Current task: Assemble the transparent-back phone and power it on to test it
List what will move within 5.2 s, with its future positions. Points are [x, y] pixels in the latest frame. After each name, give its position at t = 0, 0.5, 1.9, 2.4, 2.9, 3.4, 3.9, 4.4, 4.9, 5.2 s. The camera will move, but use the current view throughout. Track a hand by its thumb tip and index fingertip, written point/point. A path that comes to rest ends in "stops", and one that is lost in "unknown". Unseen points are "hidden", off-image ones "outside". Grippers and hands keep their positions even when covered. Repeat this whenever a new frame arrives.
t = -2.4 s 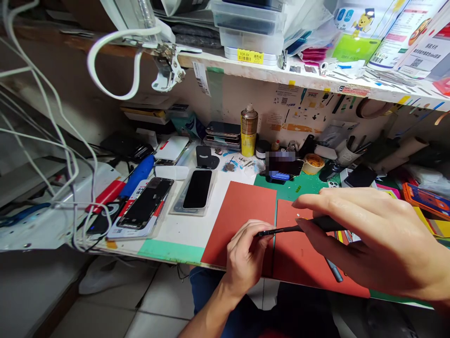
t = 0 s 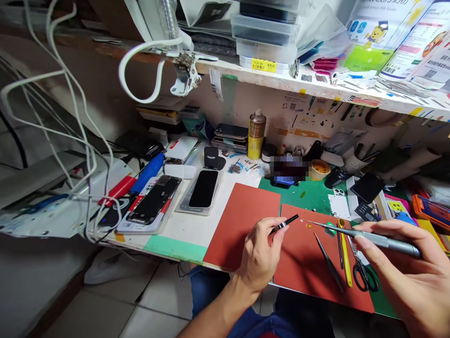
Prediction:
transparent-back phone: [283, 225] [277, 234] [276, 237] [266, 230] [267, 232] [265, 232] [266, 232] [267, 234] [266, 234] [272, 240]
dark gray precision screwdriver: [373, 239] [362, 257] hidden [348, 248] [337, 246] [338, 245] [336, 245] [337, 247] [346, 244] [352, 243]
left hand: [281, 231]/[280, 222] [270, 241]/[270, 231] [269, 244]/[269, 235] [262, 241]/[280, 236] [271, 243]/[277, 243] [271, 242]/[276, 243] [270, 243]/[277, 244] [272, 245]/[279, 246] [275, 249]/[266, 222] [275, 243]/[274, 238]
right hand: [358, 241]/[375, 225] [354, 266]/[363, 246] unknown

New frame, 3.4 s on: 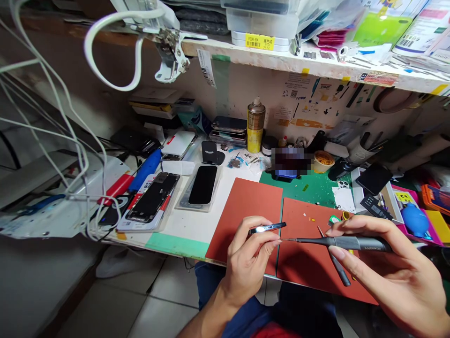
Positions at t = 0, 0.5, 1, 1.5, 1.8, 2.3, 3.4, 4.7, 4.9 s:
transparent-back phone: [267, 228] [267, 229] [269, 231] [268, 231] [275, 236] [278, 238] [280, 239] stops
dark gray precision screwdriver: [346, 242] [343, 242] [346, 245] [355, 242] [363, 241] [353, 240] [345, 249] stops
left hand: [273, 239]/[279, 240] [273, 240]/[279, 241] [274, 242]/[282, 243] [278, 246]/[267, 219] [278, 239]/[277, 235] [280, 240]/[281, 239] [284, 241]/[285, 240] stops
right hand: [336, 250]/[343, 228] [334, 249]/[342, 228] [336, 255]/[343, 231] [347, 251]/[353, 225] [351, 252]/[362, 216] [346, 245]/[347, 216] [345, 257]/[330, 225] [346, 252]/[324, 227] [345, 251]/[323, 231]

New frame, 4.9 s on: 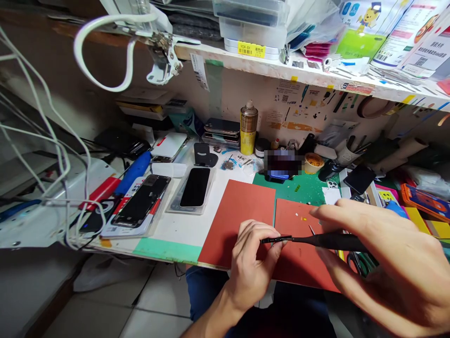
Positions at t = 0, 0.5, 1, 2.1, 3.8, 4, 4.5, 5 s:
dark gray precision screwdriver: [332, 241] [333, 244] [332, 246] [335, 248] [386, 244] [386, 242] [387, 248] [387, 248]
right hand: [332, 245]/[311, 226] [332, 245]/[314, 223] [329, 249]/[312, 236] [325, 247]/[315, 244] [396, 258]/[387, 250] [386, 251]/[378, 246] [288, 257]/[281, 236] [299, 241]/[291, 231]

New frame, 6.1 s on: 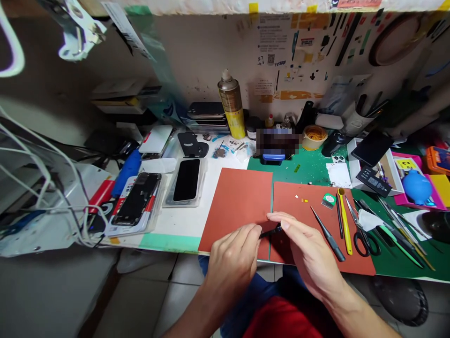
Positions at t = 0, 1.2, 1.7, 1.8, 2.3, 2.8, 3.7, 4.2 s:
transparent-back phone: [270, 230] [272, 242] [280, 252] [281, 255] [292, 266] [290, 261] stops
left hand: [253, 238]/[262, 230] [259, 248]/[267, 246] [265, 259]/[275, 254] [264, 261]/[276, 256] [275, 269]/[287, 267] [275, 263]/[284, 263] [272, 264]/[284, 264] [271, 264]/[283, 265]
right hand: [283, 222]/[271, 217] [289, 238]/[285, 241] unknown

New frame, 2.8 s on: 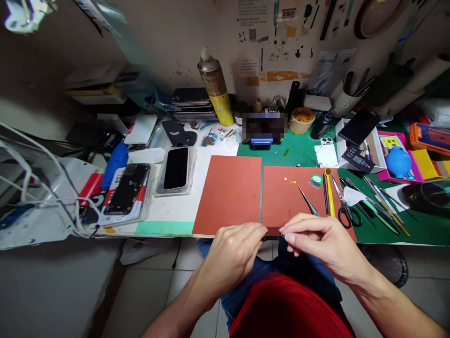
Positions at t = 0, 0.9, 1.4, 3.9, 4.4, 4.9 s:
transparent-back phone: [273, 233] [273, 232] [273, 232] [262, 236] [246, 256] [238, 203]
left hand: [260, 236]/[269, 237] [257, 238]/[268, 237] [257, 238]/[268, 238] [268, 220]/[267, 224] [269, 245]/[260, 250] [212, 215]/[213, 201]
right hand: [287, 239]/[282, 240] [286, 240]/[281, 240] [286, 239]/[283, 242] [361, 243]/[351, 222] [261, 235]/[262, 234] [246, 219]/[250, 212]

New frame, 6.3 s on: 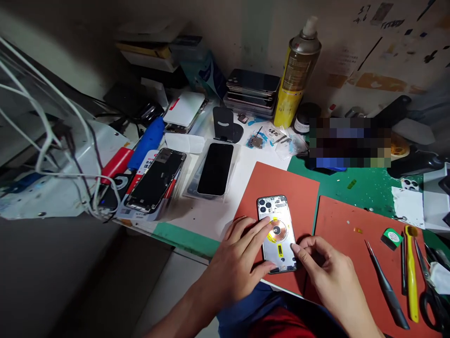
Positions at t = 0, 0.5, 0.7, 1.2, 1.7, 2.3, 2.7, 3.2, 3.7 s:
transparent-back phone: [277, 233] [282, 234] [283, 236] [287, 239] [282, 236] [286, 243] [289, 236] [317, 245] [358, 315]
left hand: [271, 263]/[276, 225] [272, 260]/[285, 232] [279, 259]/[294, 246] [276, 265]/[291, 250] [269, 264]/[278, 250] [253, 262]/[265, 245] [271, 254]/[268, 226] [307, 228]/[303, 207] [329, 244]/[323, 228]
right hand: [295, 246]/[297, 252] [316, 271]/[306, 257] [330, 289]/[318, 269] [339, 314]/[325, 294] [312, 302]/[299, 270] [282, 289]/[306, 262] [288, 282]/[293, 250] [328, 288]/[315, 265] unknown

